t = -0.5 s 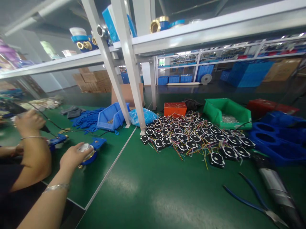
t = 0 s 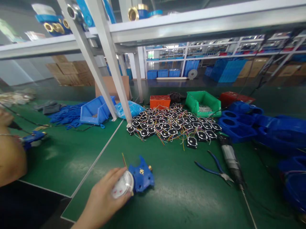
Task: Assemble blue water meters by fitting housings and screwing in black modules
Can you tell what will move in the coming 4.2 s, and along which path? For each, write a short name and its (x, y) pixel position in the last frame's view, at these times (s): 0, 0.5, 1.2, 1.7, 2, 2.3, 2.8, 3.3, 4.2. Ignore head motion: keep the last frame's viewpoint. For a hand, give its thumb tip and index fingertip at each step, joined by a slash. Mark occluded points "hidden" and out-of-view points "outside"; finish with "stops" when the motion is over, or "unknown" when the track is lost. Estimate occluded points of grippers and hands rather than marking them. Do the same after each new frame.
water meter body with white dial: (129, 182) (161, 206) stops
blue plastic meter housing: hidden hidden (195, 166) (186, 176) (180, 182) (176, 180) (166, 180) (163, 179) (170, 188)
left hand: (127, 190)/(125, 169) (151, 175)/(148, 169) (167, 173)/(166, 172) (171, 180)/(173, 182) (170, 175)/(166, 183) (170, 174)/(166, 181) (163, 167)/(165, 168) (139, 151)/(146, 151) (152, 177)/(151, 164)

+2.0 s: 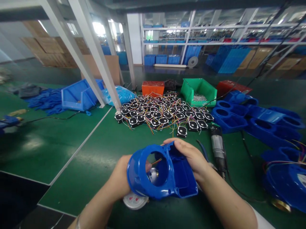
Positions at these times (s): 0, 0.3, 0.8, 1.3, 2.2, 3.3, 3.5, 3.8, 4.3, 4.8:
water meter body with white dial: (137, 200) (137, 200) (137, 200) (137, 200) (137, 200) (137, 200) (137, 200) (135, 192) (134, 188) (149, 205)
blue plastic meter housing: (162, 172) (157, 170) (148, 170) (144, 169) (149, 179) (151, 192) (150, 184) (149, 186) (148, 183) (151, 190)
left hand: (152, 165)/(148, 172) (152, 163)/(148, 171) (146, 156)/(149, 157) (119, 139)/(130, 139) (129, 168)/(132, 153) (132, 192)/(134, 168) (131, 187)/(134, 167) (128, 186)/(131, 168) (127, 182)/(131, 166) (147, 191)/(134, 156)
right hand: (173, 141)/(166, 142) (169, 142)/(164, 143) (161, 143)/(158, 146) (154, 143)/(155, 147) (155, 146)/(156, 156) (155, 154)/(156, 164) (157, 154)/(158, 163) (161, 151)/(160, 159) (170, 151)/(166, 155) (179, 183)/(175, 167)

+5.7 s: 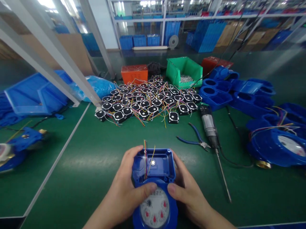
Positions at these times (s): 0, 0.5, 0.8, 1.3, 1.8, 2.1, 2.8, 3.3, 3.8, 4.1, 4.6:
water meter body with white dial: (155, 207) (155, 205) (163, 204) (169, 199) stops
blue plastic meter housing: (154, 184) (154, 183) (160, 184) (167, 181) stops
black module with colored wires: (174, 117) (174, 117) (174, 117) (174, 117) (174, 117) (184, 113) (161, 143) (155, 152) (155, 158) (154, 164) (155, 163)
left hand: (153, 182)/(142, 149) (153, 179)/(138, 149) (156, 177)/(139, 150) (163, 158)/(161, 144) (147, 149)/(152, 147) (148, 151)/(149, 142) (144, 153)/(147, 152) (146, 157)/(141, 158) (134, 175)/(138, 175) (136, 179)/(134, 171) (135, 177)/(134, 175)
right hand: (170, 185)/(169, 151) (169, 183)/(168, 151) (174, 179)/(168, 149) (177, 129)/(183, 120) (173, 119)/(179, 114) (181, 119)/(184, 111) (161, 147)/(158, 134) (160, 153)/(155, 141) (170, 157)/(156, 148) (170, 165)/(156, 157) (171, 164)/(156, 157)

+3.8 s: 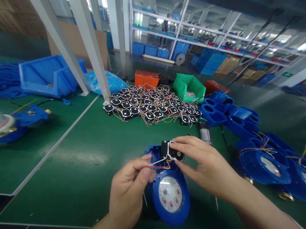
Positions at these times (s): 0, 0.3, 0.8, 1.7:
black module with colored wires: (173, 151) (168, 157) (168, 158) (173, 161)
left hand: (148, 166)/(151, 166) (149, 169)/(146, 163) (147, 168)/(145, 167) (149, 133)/(144, 125)
right hand: (178, 156)/(169, 146) (176, 164)/(165, 154) (176, 164)/(164, 155) (211, 135)/(213, 129)

